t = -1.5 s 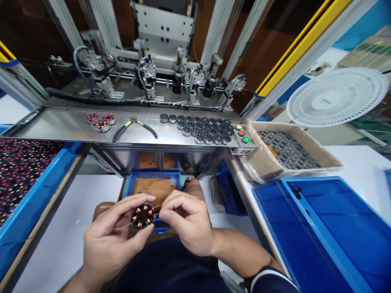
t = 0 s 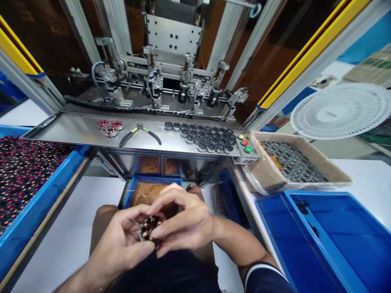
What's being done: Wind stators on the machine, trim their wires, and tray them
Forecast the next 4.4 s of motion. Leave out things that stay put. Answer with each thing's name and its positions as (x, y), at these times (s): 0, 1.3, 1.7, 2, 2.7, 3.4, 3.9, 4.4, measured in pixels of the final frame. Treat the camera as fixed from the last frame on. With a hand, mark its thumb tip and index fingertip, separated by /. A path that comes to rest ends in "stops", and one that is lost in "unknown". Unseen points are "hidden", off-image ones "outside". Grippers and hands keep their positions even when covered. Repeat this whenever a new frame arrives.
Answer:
copper-wound stator: (150, 229) (153, 213) (157, 207) (158, 217) (159, 215) (159, 216) (162, 221) (161, 220)
left hand: (156, 241)/(160, 213) (152, 227)/(152, 197) (146, 221)/(152, 200) (131, 230)/(131, 214) (158, 230)/(151, 211) (155, 229)/(147, 208) (159, 228)/(169, 221) (157, 228)/(164, 216)
right hand: (155, 255)/(155, 236) (168, 212)/(165, 215) (172, 209)/(169, 213) (172, 209)/(171, 215) (175, 208)/(175, 218) (170, 203)/(171, 216) (175, 232)/(173, 227) (167, 240)/(176, 205)

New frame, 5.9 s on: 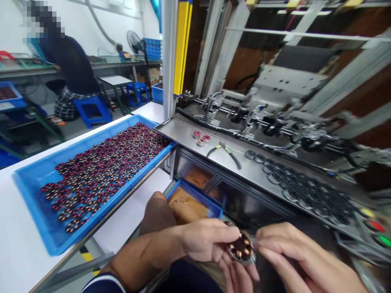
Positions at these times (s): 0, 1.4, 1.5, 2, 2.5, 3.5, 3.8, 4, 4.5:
copper-wound stator: (241, 247) (228, 223) (228, 223) (257, 242) (237, 234) (235, 255) (232, 248) (213, 236) (196, 202)
left hand: (233, 222)/(251, 263) (225, 228)/(226, 215) (224, 228)/(225, 216) (234, 251)/(235, 210) (235, 247)/(239, 219) (222, 262)/(247, 253) (221, 253)/(241, 243) (208, 243)/(218, 226) (192, 202)/(195, 190)

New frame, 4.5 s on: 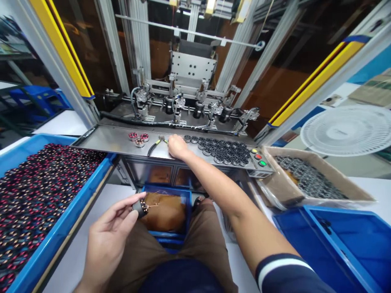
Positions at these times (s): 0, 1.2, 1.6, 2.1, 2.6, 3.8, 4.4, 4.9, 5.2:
copper-wound stator: (141, 208) (161, 210) (162, 211) (166, 216) (168, 221) (172, 227) (171, 228) (170, 225) (166, 222)
green and black wire cutters: (162, 142) (192, 237) (187, 235) (190, 240) (192, 240) (196, 239) (196, 234) (208, 243) (203, 248)
left hand: (135, 211)/(137, 197) (167, 217)/(161, 198) (168, 219)/(162, 199) (163, 221)/(163, 210) (165, 224)/(167, 217) (168, 232)/(172, 224) (164, 237)/(171, 228) (165, 225)/(171, 217) (159, 232)/(165, 223)
right hand: (165, 144)/(168, 140) (192, 254)/(182, 222) (192, 254)/(176, 221) (195, 258)/(181, 221) (196, 255)/(182, 222) (200, 259)/(187, 223) (199, 252)/(186, 219) (220, 274)/(196, 231) (217, 286)/(190, 238)

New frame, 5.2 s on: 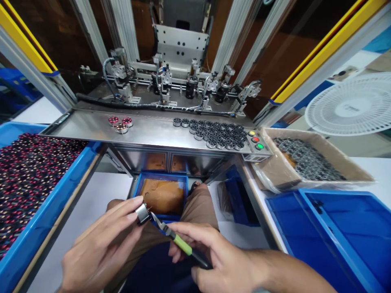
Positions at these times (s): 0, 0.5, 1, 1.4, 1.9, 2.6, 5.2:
copper-wound stator: (143, 213) (140, 214) (143, 217) (143, 216) (125, 213) outside hidden
green and black wire cutters: (180, 241) (176, 242) (176, 242) (176, 239) (168, 184) (152, 121) (151, 124)
left hand: (136, 223)/(140, 215) (133, 225)/(123, 239) (133, 227)/(125, 239) (135, 225)/(131, 228) (119, 218)/(121, 204) outside outside
right hand: (195, 276)/(167, 230) (187, 279)/(164, 228) (186, 279)/(160, 229) (189, 268)/(159, 233) (174, 200)/(162, 170) (149, 127)/(155, 120) (147, 127)/(154, 122)

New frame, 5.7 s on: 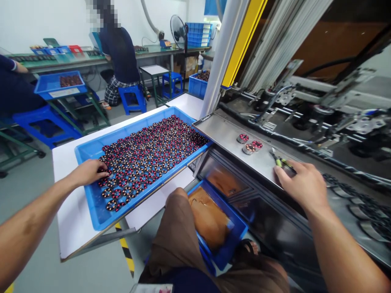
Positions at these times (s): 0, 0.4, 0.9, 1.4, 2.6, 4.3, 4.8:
left hand: (109, 172)/(107, 170) (110, 175)/(107, 171) (104, 162)/(103, 156) (112, 158)/(111, 154) (103, 178)/(110, 171) (117, 209)/(125, 196) (91, 167)/(97, 158)

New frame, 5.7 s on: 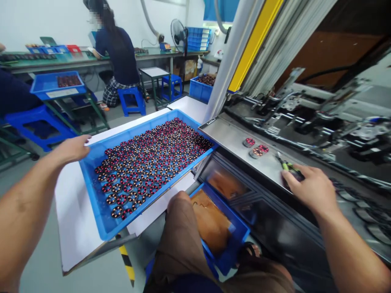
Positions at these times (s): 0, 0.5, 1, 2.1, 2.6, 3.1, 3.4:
green and black wire cutters: (289, 168) (305, 173) (316, 178) outside stops
copper-wound stator: (256, 153) (256, 153) (254, 155) outside (311, 291) (303, 291) (295, 284)
left hand: (100, 145)/(97, 141) (233, 149)/(230, 144) (265, 157)/(259, 142) outside/(356, 271) outside/(329, 260) outside/(304, 248) outside/(308, 266)
right hand: (285, 172)/(293, 167) (291, 175)/(294, 173) (292, 176)/(295, 173) outside outside outside outside

